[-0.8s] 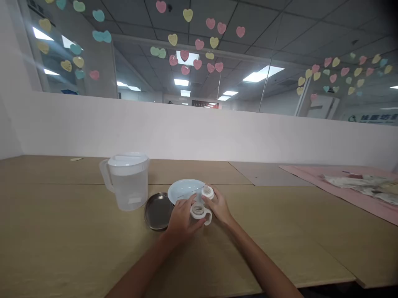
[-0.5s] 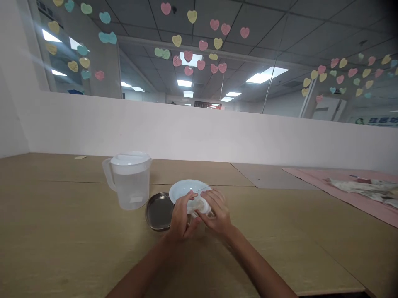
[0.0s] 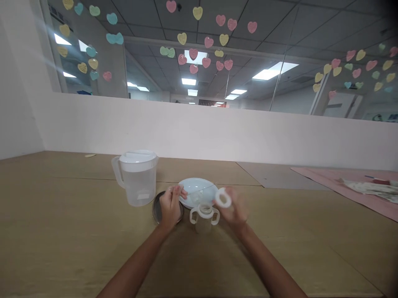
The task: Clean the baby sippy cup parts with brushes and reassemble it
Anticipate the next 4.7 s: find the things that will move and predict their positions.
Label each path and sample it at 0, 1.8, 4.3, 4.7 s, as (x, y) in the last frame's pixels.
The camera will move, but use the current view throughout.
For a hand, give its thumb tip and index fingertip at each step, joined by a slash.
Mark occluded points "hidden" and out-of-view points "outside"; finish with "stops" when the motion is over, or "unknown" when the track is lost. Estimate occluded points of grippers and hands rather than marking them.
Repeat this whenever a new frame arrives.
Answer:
translucent plastic pitcher: (139, 178) (157, 168) (139, 178) (139, 178)
white screw-on collar ring: (223, 199) (203, 201) stops
left hand: (177, 187)/(185, 192) (160, 184)/(136, 173) (201, 199)/(200, 204) (199, 200)/(195, 205)
right hand: (215, 204)/(220, 193) (211, 198)/(212, 198) (225, 195)/(222, 195) (218, 205)/(217, 203)

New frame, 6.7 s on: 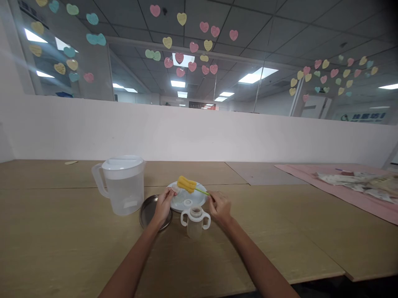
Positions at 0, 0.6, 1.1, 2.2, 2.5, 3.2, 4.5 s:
yellow sponge brush with green handle: (193, 188) (190, 194) (190, 196) (200, 182) (201, 181) (198, 184) (194, 192)
weighted straw with round top: (172, 192) (169, 186) (171, 186) (150, 194) (154, 198) (145, 214) (145, 214)
left hand: (175, 191)/(175, 195) (174, 190)/(174, 189) (174, 189)/(176, 188) (151, 193)/(154, 192) (154, 200)/(158, 196) (165, 194)/(164, 193) (179, 199)/(179, 190)
right hand: (210, 198)/(206, 195) (207, 201)/(203, 199) (206, 201)/(204, 201) (212, 194)/(210, 190) (212, 193)/(213, 188) (212, 190)/(214, 190) (212, 192)/(211, 193)

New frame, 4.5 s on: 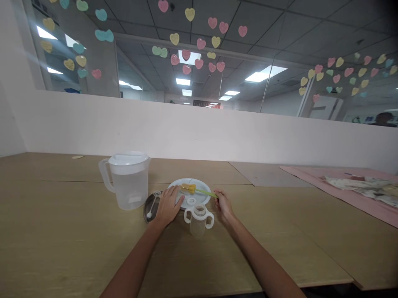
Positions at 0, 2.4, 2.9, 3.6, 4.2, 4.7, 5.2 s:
yellow sponge brush with green handle: (197, 190) (202, 189) (207, 191) (205, 192) (206, 192) (201, 192) (206, 191)
clear plastic cup cap: (183, 190) (181, 187) (161, 191) (162, 193) stops
left hand: (182, 196)/(182, 187) (184, 195)/(181, 181) (163, 192)/(161, 183) (168, 194)/(171, 185) (184, 198)/(185, 203) stops
right hand: (215, 191)/(214, 192) (218, 187)/(216, 191) (225, 189)/(223, 193) (224, 189)/(222, 192) (224, 189)/(221, 192) (219, 185)/(217, 191) (222, 184)/(218, 190)

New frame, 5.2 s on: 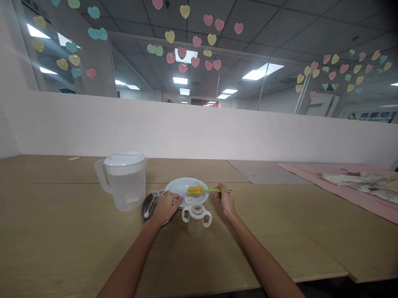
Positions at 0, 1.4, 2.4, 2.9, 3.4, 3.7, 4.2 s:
yellow sponge brush with green handle: (204, 190) (200, 190) (200, 188) (200, 183) (205, 188) (206, 191) (202, 196)
clear silicone spout: (176, 199) (178, 190) (172, 188) (170, 191) (165, 192) (162, 192) hidden
left hand: (183, 198)/(182, 203) (174, 189)/(178, 187) (171, 186)/(171, 187) (172, 191)/(174, 190) (165, 191)/(170, 192) (160, 194)/(166, 194) (162, 199)/(166, 193)

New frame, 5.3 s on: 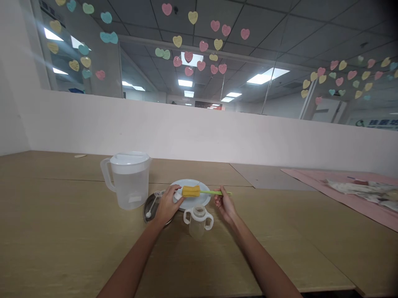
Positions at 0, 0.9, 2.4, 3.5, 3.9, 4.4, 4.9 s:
white screw-on collar ring: (178, 195) (180, 189) (186, 191) (184, 191) (183, 191) (180, 190) (187, 192)
yellow sponge brush with green handle: (201, 192) (203, 188) (207, 184) (206, 190) (204, 194) (209, 191) (202, 190)

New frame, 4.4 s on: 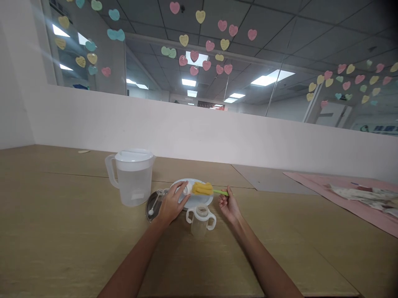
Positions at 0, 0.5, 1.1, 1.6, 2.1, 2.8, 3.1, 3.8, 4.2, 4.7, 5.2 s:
white screw-on collar ring: (188, 188) (190, 191) (169, 191) (168, 198) (170, 202) (170, 205) (170, 205) (167, 203) stops
yellow sponge brush with green handle: (211, 191) (205, 190) (206, 194) (204, 198) stops
left hand: (188, 196)/(188, 183) (190, 198)/(186, 184) (172, 190)/(169, 184) (170, 198)/(165, 192) (174, 204)/(171, 198) (173, 208)/(169, 204) (172, 208)/(168, 204) (173, 203)/(166, 204) (170, 201)/(166, 203) (168, 202)/(167, 202) (168, 201)/(167, 198)

